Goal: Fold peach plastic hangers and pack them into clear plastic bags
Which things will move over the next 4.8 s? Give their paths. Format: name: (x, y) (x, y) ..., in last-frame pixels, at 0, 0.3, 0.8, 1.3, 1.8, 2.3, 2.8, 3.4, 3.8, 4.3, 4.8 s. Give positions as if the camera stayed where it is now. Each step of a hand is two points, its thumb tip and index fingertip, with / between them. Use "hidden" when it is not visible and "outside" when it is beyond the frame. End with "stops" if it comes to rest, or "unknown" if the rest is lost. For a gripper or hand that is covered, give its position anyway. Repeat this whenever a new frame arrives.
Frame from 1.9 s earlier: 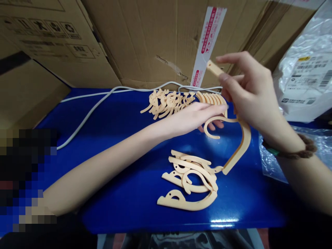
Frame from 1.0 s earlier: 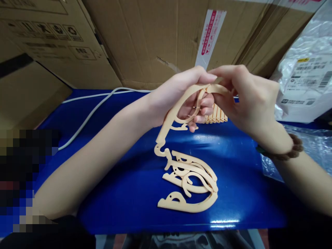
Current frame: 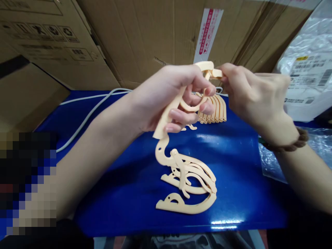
peach folding hanger: (191, 86) (207, 86) (203, 77) (187, 101) (200, 94) (211, 83) (233, 103) (241, 91) (241, 90) (240, 93) (234, 97)
small peach hanger clip: (188, 127) (188, 127) (188, 127) (188, 127) (188, 127) (188, 127) (188, 127) (189, 129) (186, 129) (175, 91) (167, 101)
peach hanger hook: hidden hidden hidden hidden hidden (181, 103) (200, 94) (188, 108) stops
left hand: (213, 88)/(208, 91) (212, 94)/(204, 109) (215, 81)/(206, 101) (212, 64)/(205, 98) (223, 63)/(200, 91) (189, 72)/(180, 92) (197, 87)/(197, 84) (190, 126)/(185, 122) (186, 132)/(180, 127) (176, 100)/(166, 105) (175, 97)/(165, 105)
right hand: (222, 77)/(213, 73) (215, 90)/(223, 104) (222, 98)/(225, 103) (219, 95)/(223, 102) (210, 70)/(196, 109) (208, 85)/(208, 80) (213, 85)/(212, 94) (228, 67)/(214, 76) (228, 63)/(216, 74) (227, 67)/(215, 76) (228, 80)/(236, 66)

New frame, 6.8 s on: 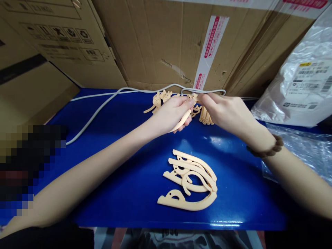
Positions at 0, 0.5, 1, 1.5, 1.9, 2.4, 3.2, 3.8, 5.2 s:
peach folding hanger: (196, 100) (213, 102) (230, 95) (228, 98) (207, 109) (201, 105) (220, 91) (210, 106) (212, 108)
left hand: (193, 101)/(191, 111) (200, 105)/(197, 104) (167, 103)/(164, 103) (180, 96)/(176, 95) (198, 99)/(194, 117) (188, 94)/(186, 109) (199, 149)/(190, 137) (190, 146)/(190, 138) (193, 144)/(199, 130)
right hand: (207, 104)/(200, 102) (210, 94)/(208, 103) (221, 83)/(220, 94) (216, 83)/(215, 94) (196, 107)/(200, 112) (201, 106)/(203, 109) (219, 89)/(220, 84) (206, 102)/(208, 96) (212, 101)/(216, 99)

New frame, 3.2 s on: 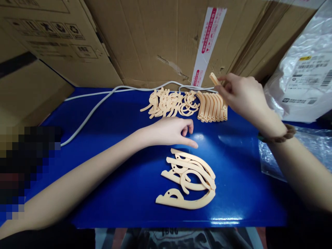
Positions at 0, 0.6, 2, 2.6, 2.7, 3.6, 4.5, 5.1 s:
peach folding hanger: (219, 87) (209, 104) (211, 105) hidden hidden hidden hidden hidden
curved peach hanger arm: hidden hidden hidden (209, 105) (209, 105) (209, 105) (197, 104) (197, 104)
left hand: (197, 148)/(189, 135) (189, 144)/(188, 137) (191, 142)/(197, 128) (196, 150)/(197, 136) (194, 169)/(198, 146) (199, 144)/(192, 137) (194, 102)/(191, 100) (192, 108)/(184, 118)
right hand: (217, 85)/(218, 80) (205, 99)/(207, 93) (210, 98)/(215, 96) (219, 85)/(220, 83) (221, 81)/(222, 79) (217, 95)/(216, 86) (199, 105)/(195, 105) (202, 102)/(197, 102)

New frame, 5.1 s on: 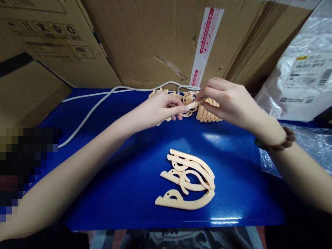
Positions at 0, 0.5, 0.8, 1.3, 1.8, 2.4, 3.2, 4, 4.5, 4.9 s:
peach folding hanger: (195, 162) (195, 162) (195, 162) (195, 162) (195, 162) (195, 162) (198, 165) (209, 143) (206, 141) (215, 133)
peach folding hanger: (191, 195) (191, 195) (191, 195) (191, 195) (191, 195) (191, 195) (195, 194) (193, 174) stops
curved peach hanger arm: (195, 104) (201, 85) (201, 80) (206, 92) (199, 97) (200, 101) (197, 98) (197, 98) (197, 98) hidden
left hand: (190, 108)/(183, 118) (190, 105)/(186, 112) (193, 112)/(191, 105) (196, 131)/(194, 120) (193, 133)/(195, 121) (189, 159)/(193, 135) (181, 158)/(178, 158) (183, 126)/(179, 129) (185, 115)/(179, 110) (180, 113)/(179, 99)
right hand: (200, 102)/(196, 102) (195, 99)/(192, 93) (198, 97)/(195, 93) (202, 101)/(202, 98) (194, 106)/(194, 104) (197, 105)/(196, 105) (186, 113)/(184, 115) (188, 120)/(181, 117) (183, 116)/(179, 108) (187, 108)/(182, 96)

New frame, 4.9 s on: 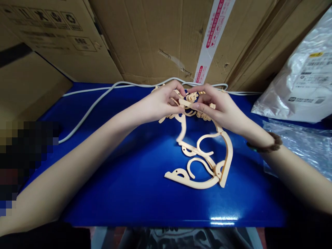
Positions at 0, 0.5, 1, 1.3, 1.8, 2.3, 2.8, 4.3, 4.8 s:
peach folding hanger: (220, 133) (226, 134) (228, 137) (228, 137) (228, 139) (253, 124) (242, 121) (189, 102) (191, 109)
curved peach hanger arm: hidden hidden hidden hidden hidden hidden hidden (224, 86) (216, 97)
left hand: (185, 111)/(184, 96) (191, 98)/(193, 108) (192, 91)/(190, 105) (192, 96)/(189, 107) (189, 101)/(184, 112) (170, 87)/(172, 99) (179, 91)/(177, 93) (186, 112)/(188, 112) (187, 114)/(190, 115)
right hand: (192, 105)/(187, 93) (196, 99)/(197, 98) (197, 99)/(195, 97) (198, 101)/(196, 100) (203, 109)/(196, 107) (217, 75)/(204, 85) (244, 60)/(232, 65) (220, 82)/(216, 89) (213, 94)/(213, 93)

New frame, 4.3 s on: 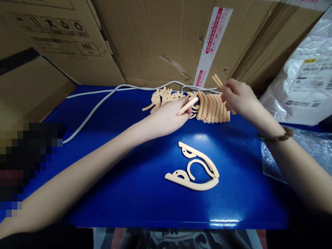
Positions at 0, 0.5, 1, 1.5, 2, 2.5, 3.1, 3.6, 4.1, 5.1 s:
peach folding hanger: (189, 104) (191, 112) (201, 114) (211, 100) (206, 94) (210, 92) (215, 104) (215, 109) (209, 115) (210, 108)
curved peach hanger arm: (223, 90) (215, 100) (215, 100) (218, 102) (216, 101) (218, 100) (223, 102) (218, 103) (218, 103) (217, 99)
left hand: (186, 115)/(188, 114) (187, 116)/(190, 117) (201, 123)/(200, 113) (203, 112)/(206, 105) (204, 112)/(206, 103) (204, 106)/(209, 100) (214, 110)/(210, 105) (216, 121)/(213, 107) (209, 123)/(210, 108) (217, 116)/(208, 105)
right hand: (219, 86)/(215, 92) (213, 97)/(212, 96) (213, 99)/(213, 95) (210, 101)/(210, 97) (212, 103)/(211, 95) (216, 103)/(213, 93) (221, 101)/(218, 91) (218, 107)/(221, 96) (214, 108)/(220, 98) (217, 98)/(212, 92)

